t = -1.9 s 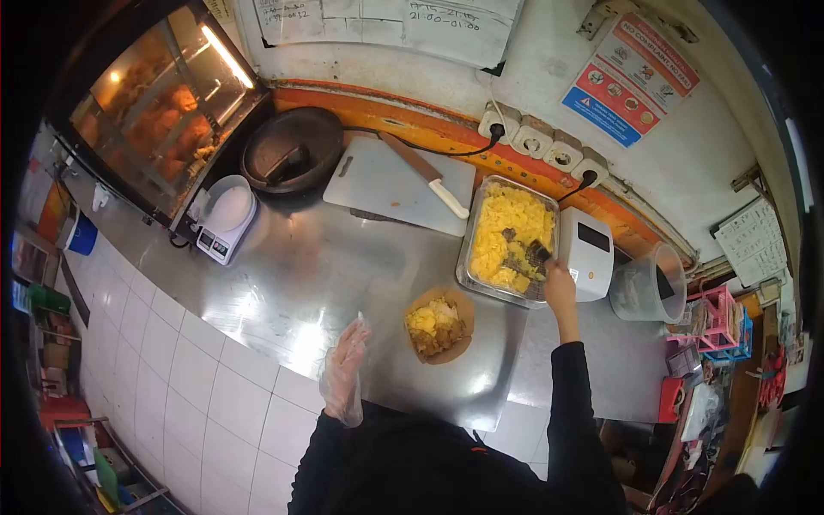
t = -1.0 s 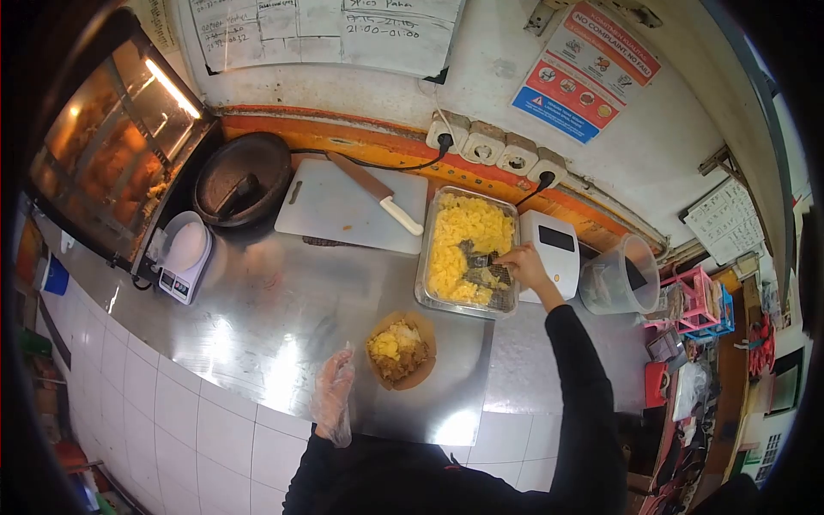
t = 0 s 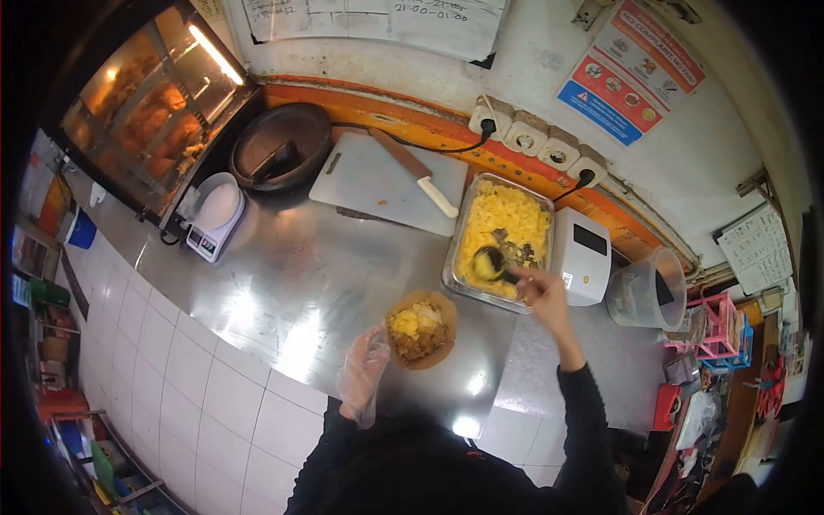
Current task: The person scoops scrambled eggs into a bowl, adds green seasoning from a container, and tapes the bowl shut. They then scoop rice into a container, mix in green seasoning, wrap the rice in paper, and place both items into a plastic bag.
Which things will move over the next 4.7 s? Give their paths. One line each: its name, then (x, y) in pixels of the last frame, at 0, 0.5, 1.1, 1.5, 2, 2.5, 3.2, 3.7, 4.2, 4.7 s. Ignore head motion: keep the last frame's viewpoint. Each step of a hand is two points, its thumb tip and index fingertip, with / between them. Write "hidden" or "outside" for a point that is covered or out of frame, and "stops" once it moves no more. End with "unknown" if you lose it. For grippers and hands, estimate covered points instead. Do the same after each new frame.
black serving scoop: (493, 265) (422, 311) (518, 264) stops
brown paper food box: (421, 330) (421, 330) (421, 330) (421, 330) (421, 330) (421, 330) (421, 330) (412, 310) (553, 374) (645, 379)
left hand: (387, 354)/(381, 332) (361, 357)/(357, 334) (312, 352)/(328, 319) (171, 294)/(190, 273) (41, 184)/(41, 174) unknown
right hand: (519, 286)/(512, 274) (450, 331)/(440, 321) (373, 323)/(361, 300) (261, 238)/(257, 237) (203, 157)/(205, 154) (216, 178)/(217, 172) (297, 373)/(292, 361) (436, 510)/(439, 503) (536, 484)/(539, 474) (581, 501)/(585, 496)

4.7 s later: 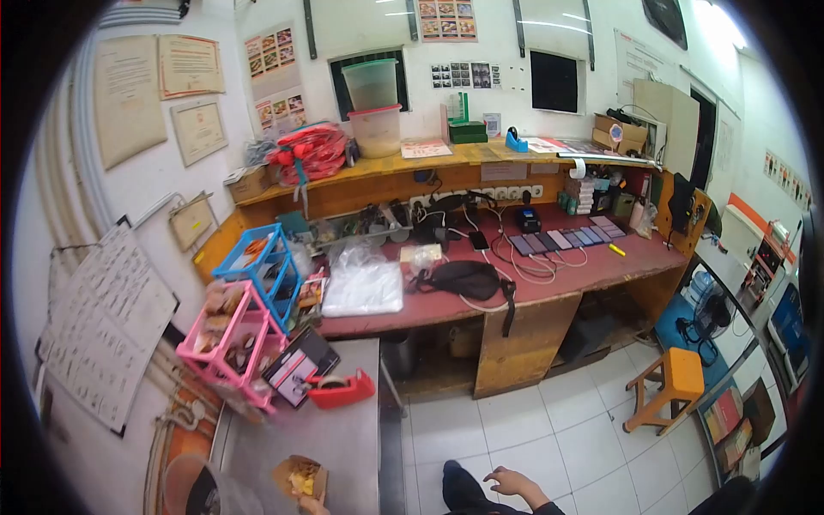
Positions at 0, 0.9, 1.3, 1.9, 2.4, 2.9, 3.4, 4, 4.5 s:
brown paper food box: (301, 480) hidden hidden hidden (292, 453) stops
white order receipt: hidden (331, 260) (325, 273) (326, 289) (325, 313) (297, 371) outside outside hidden
translucent tub of green seasoning: (371, 86) (371, 86) (368, 87) (364, 86) (351, 112) (315, 257) (282, 514) outside outside
round green ribbed lid: (368, 63) (368, 63) (362, 64) (360, 63) (339, 89) (297, 241) (263, 504) outside outside
left hand: (292, 488)/(293, 487) (351, 260)/(340, 250) (343, 264)/(333, 262) (335, 278)/(326, 280) (334, 305)/(323, 305) (300, 364)/(299, 363) outside outside unknown
right hand: (491, 489)/(485, 481) (387, 82)/(383, 79) (380, 58)/(391, 65) (385, 53)/(385, 57) (374, 68)/(368, 68) (317, 198)/(295, 203) (264, 451)/(236, 448) (263, 477)/(253, 470) outside

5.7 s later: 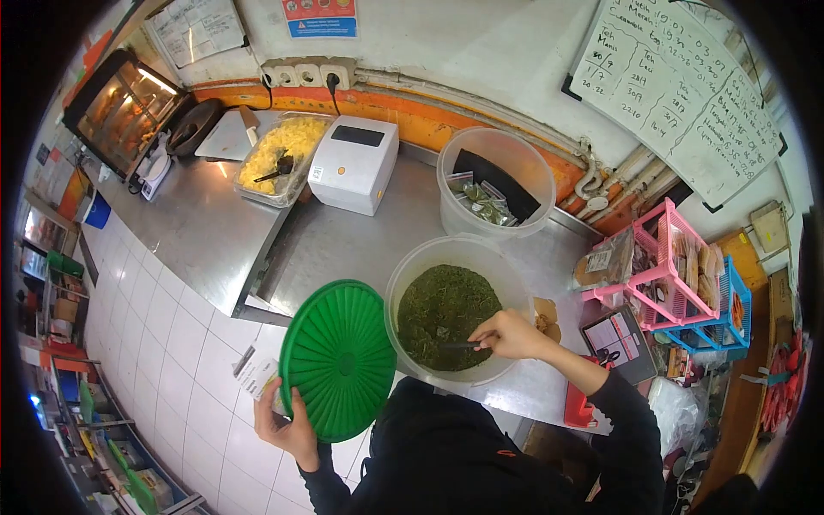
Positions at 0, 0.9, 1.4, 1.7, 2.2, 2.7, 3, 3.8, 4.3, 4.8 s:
white order receipt: (255, 371) (191, 349) (210, 326) (212, 325) (308, 269) (377, 261) (380, 269) (699, 395) (702, 412) (692, 399)
translucent tub of green seasoning: (457, 312) (457, 312) (457, 312) (457, 312) (457, 312) (465, 306) (451, 306) (711, 432) hidden hidden
round green ribbed lid: (339, 362) (307, 321) (333, 311) (334, 310) (409, 304) (478, 316) (463, 311) (732, 447) hidden hidden
metal spoon: (456, 345) (557, 314) (555, 325) (556, 322) hidden hidden hidden hidden hidden hidden
left hand: (290, 393)/(275, 377) (225, 367)/(202, 355) (244, 347)/(221, 331) (244, 348)/(220, 330) (323, 301)/(309, 281) (408, 293)/(384, 257) (399, 294)/(380, 267) (673, 413)/(704, 423) (706, 422)/(704, 406) (692, 411)/(695, 396)
right hand: (489, 342)/(473, 338) (590, 346)/(583, 334) (570, 351)/(569, 344) (570, 351)/(569, 342) (538, 336)/(539, 317) (524, 352)/(524, 338) (507, 347)/(514, 336) (712, 502)/(723, 487) unknown

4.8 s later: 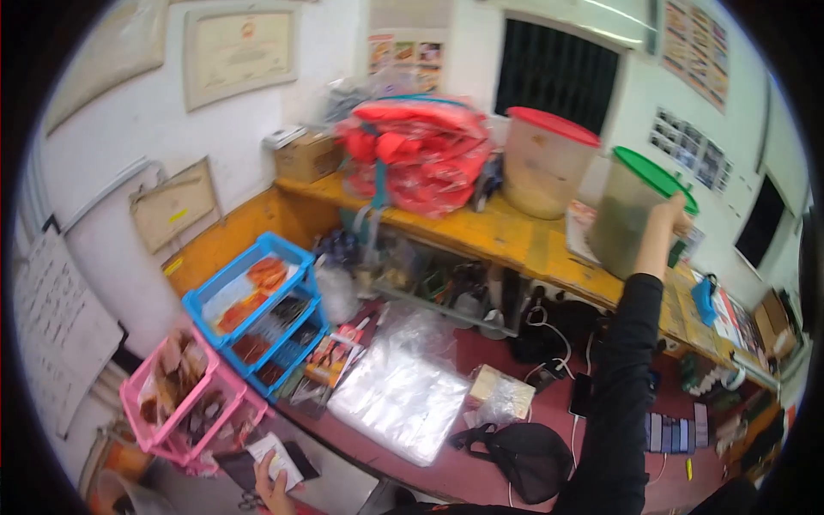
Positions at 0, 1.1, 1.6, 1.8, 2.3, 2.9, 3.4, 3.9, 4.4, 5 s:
white order receipt: (274, 461) outside outside outside outside outside stops
brown sauce packet: hidden (160, 400) (155, 457) outside outside stops
black pen: hidden hidden hidden hidden hidden (261, 496) outside outside stops
left hand: (284, 471)/(273, 453) outside outside outside outside outside outside stops
right hand: (678, 191)/(681, 217) (144, 403)/(148, 395) (136, 454)/(140, 455) outside outside (262, 502)/(259, 494) outside outside outside outside

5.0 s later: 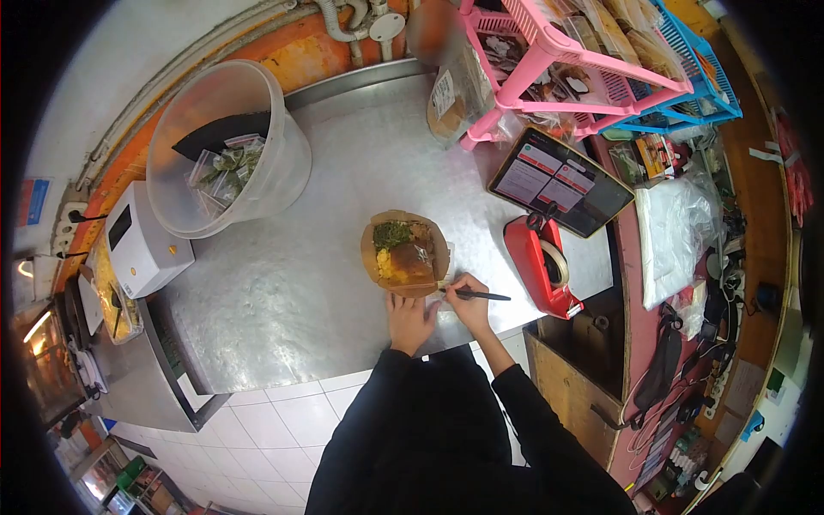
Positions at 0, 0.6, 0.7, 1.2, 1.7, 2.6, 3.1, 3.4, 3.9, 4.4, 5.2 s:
brown paper food box: (404, 254) (404, 254) (404, 254) (404, 254) (410, 265) (428, 298) (433, 296) (438, 295) stops
white order receipt: (443, 283) (443, 283) (443, 283) (443, 283) (443, 283) (443, 283) (443, 283) (443, 283) (443, 283) (443, 283) (467, 268)
left hand: (437, 305)/(427, 286) (438, 308)/(429, 284) (436, 308)/(435, 280) (354, 260)/(351, 241) (400, 270)/(388, 242) (420, 307)/(417, 287) (431, 298)/(429, 290) (430, 297)/(429, 291) (428, 295)/(429, 289) (428, 292)/(428, 288) (436, 320)/(422, 271)
right hand: (446, 288)/(453, 293) (455, 293)/(458, 294) (520, 263)/(524, 265) (497, 275)/(509, 250) (427, 297)/(423, 275) (455, 320)/(453, 292) (453, 323)/(448, 303) (456, 326)/(449, 308) (448, 331)/(449, 327) (448, 329)/(449, 326) (474, 285)/(476, 270)

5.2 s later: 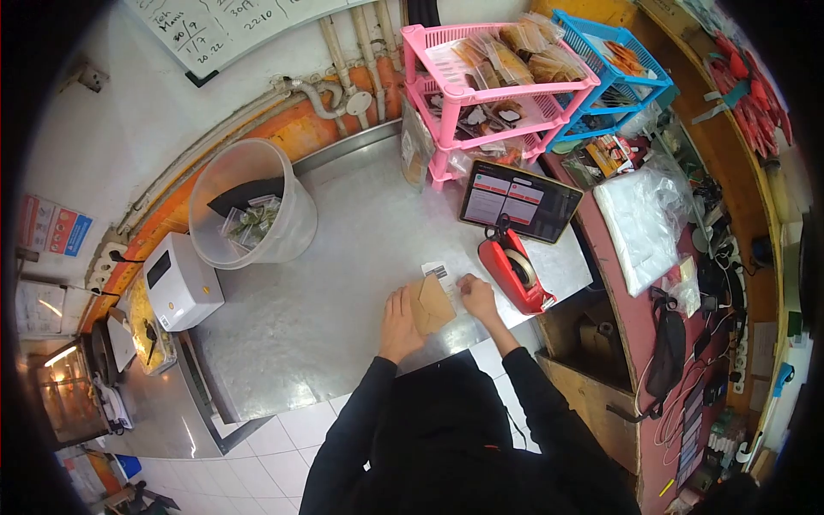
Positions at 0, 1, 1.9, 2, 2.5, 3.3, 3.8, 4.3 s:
brown paper food box: (427, 306) (452, 301) (439, 300) (439, 300) (450, 301) (440, 301) (440, 303) (457, 292)
white order receipt: (439, 276) (455, 294) (447, 289) (446, 289) (451, 296) (448, 299) (447, 299) (463, 290)
left hand: (426, 327)/(407, 285) (454, 316)/(448, 287) (459, 317)/(448, 285) (459, 318)/(448, 285) (449, 314)/(458, 298) (447, 323)/(437, 295) (430, 312)/(422, 291) (428, 285)/(411, 270)
right hand: (457, 298)/(458, 285) (548, 295)/(553, 290) (463, 296)/(472, 296) (461, 297)/(472, 300) (548, 286)/(550, 281) (476, 317)/(474, 328) (474, 308)/(481, 309) (653, 238)/(649, 230)

